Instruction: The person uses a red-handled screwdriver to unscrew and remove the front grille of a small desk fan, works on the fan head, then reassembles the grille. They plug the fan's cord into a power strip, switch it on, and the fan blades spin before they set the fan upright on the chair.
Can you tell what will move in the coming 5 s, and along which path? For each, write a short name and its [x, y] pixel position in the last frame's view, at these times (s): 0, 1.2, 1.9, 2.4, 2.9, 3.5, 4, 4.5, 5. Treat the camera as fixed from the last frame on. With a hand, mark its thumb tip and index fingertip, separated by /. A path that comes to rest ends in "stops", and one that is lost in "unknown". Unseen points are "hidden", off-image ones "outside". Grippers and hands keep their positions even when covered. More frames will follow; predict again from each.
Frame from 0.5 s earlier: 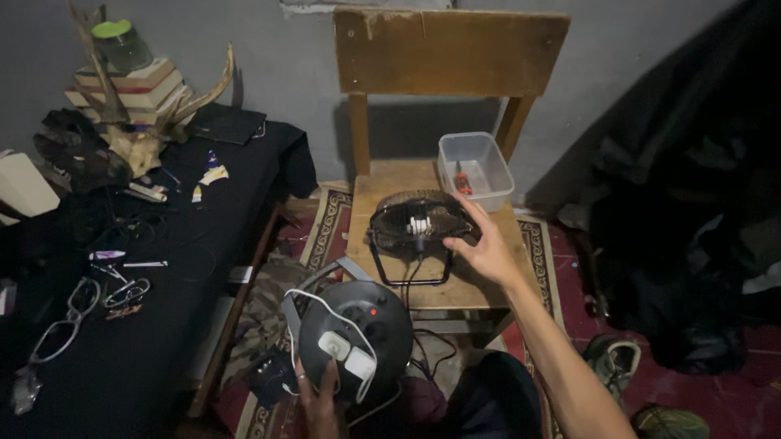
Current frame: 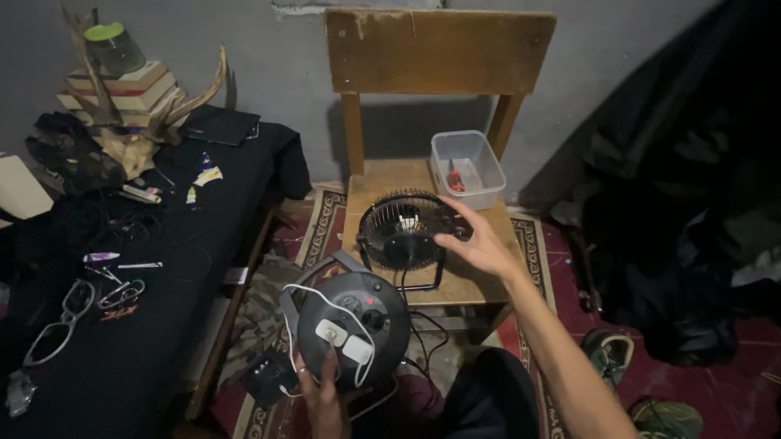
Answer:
small black desk fan: [410, 234] [411, 235] [415, 234] [419, 227] [428, 242] [426, 241] [430, 262] stops
round black extension cord reel with white chargers: [350, 326] [347, 339] [347, 340] [347, 340] [353, 337] [361, 340] [362, 345] [363, 347] [347, 354]
left hand: [328, 352]/[302, 335] [323, 362]/[309, 343] [324, 368]/[312, 349] [320, 367]/[306, 346] [330, 365]/[305, 343] [339, 369]/[314, 347] [339, 375]/[321, 352] [342, 377]/[319, 353] [339, 381]/[301, 360]
right hand: [436, 242]/[441, 199] [443, 246]/[445, 216] [444, 265]/[462, 208] [454, 225]/[446, 201] [463, 246]/[460, 217] [463, 237]/[457, 239] [530, 248]/[501, 314] [491, 258]/[464, 316] [381, 362]/[392, 345]

